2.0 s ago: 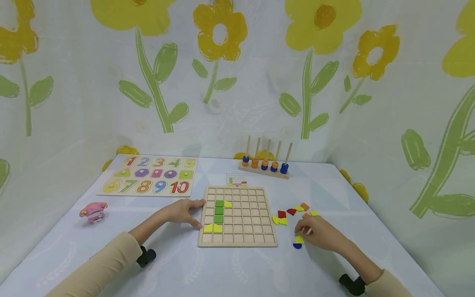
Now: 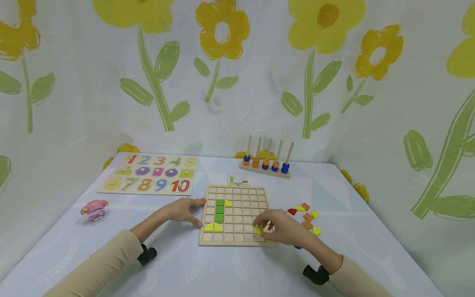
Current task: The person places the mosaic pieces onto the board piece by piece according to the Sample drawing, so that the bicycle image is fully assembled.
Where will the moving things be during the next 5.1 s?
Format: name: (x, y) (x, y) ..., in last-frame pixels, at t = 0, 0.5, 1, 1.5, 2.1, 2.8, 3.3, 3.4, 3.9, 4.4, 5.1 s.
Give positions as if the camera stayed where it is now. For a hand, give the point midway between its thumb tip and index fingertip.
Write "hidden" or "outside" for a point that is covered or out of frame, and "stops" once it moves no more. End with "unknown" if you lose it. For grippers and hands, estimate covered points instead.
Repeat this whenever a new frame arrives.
yellow quarter-circle piece: (258, 230) (226, 232) (211, 235) stops
right hand: (256, 232) (222, 233) (208, 238) (207, 239) (205, 239) (222, 236) (255, 231) (262, 230) (294, 233) (313, 234) (314, 234)

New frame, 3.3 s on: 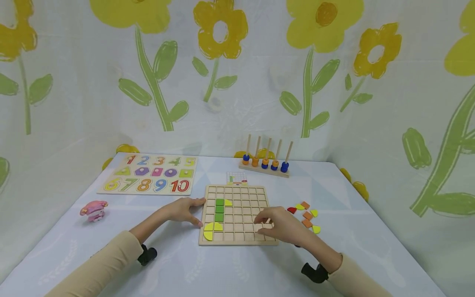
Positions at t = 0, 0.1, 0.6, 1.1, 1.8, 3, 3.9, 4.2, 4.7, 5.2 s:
yellow quarter-circle piece: (316, 229) (316, 229) (316, 229) (316, 229) (316, 229) (294, 225) (251, 223) (238, 226) (225, 233) (220, 235)
right hand: (255, 230) (262, 229) (293, 232) (313, 232) (314, 233) (292, 229) (248, 227) (234, 231) (221, 237) (215, 239)

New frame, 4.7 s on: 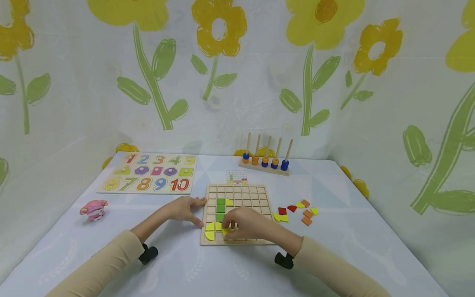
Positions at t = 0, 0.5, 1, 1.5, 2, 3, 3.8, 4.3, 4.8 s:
orange square piece: (307, 221) (307, 221) (307, 221) (307, 221) (307, 221) (307, 221) (306, 221) (293, 220) (267, 221)
right hand: (221, 236) (215, 238) (216, 237) (218, 236) (240, 231) (298, 224) (302, 225) (290, 222) (264, 225)

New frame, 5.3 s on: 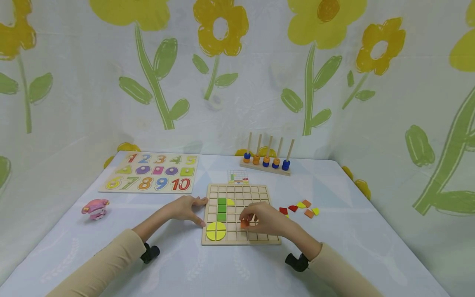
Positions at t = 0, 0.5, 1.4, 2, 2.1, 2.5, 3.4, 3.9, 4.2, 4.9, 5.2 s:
orange square piece: (245, 224) (233, 226) stops
orange square piece: (309, 214) (309, 214) (309, 214) (309, 214) (309, 214) (309, 213) (309, 213) (308, 214) (307, 214) (283, 217) (267, 221)
right hand: (241, 227) (229, 228) (228, 228) (251, 221) (257, 221) (280, 220) (306, 216) (306, 218) (304, 217) (281, 223) (265, 226)

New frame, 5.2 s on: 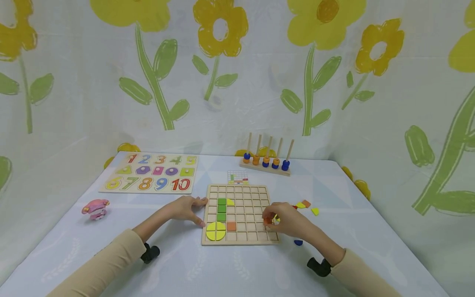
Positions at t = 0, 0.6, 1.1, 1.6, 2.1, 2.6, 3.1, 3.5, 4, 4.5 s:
orange square piece: (267, 221) (246, 222) (241, 226) stops
orange square piece: (306, 203) (306, 203) (306, 203) (306, 203) (306, 204) (307, 204) (307, 204) (307, 204) (308, 201) (287, 203)
right hand: (264, 226) (242, 227) (238, 229) (241, 225) (267, 207) (290, 200) (303, 206) (304, 207) (305, 203) (285, 206)

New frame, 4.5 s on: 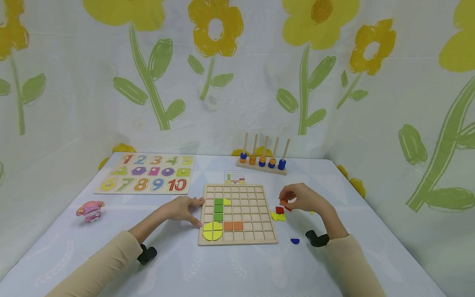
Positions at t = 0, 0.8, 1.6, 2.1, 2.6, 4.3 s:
orange square piece: (284, 202) (252, 219) (248, 226) stops
right hand: (282, 205) (250, 221) (248, 228) (250, 227) (267, 207) (283, 205)

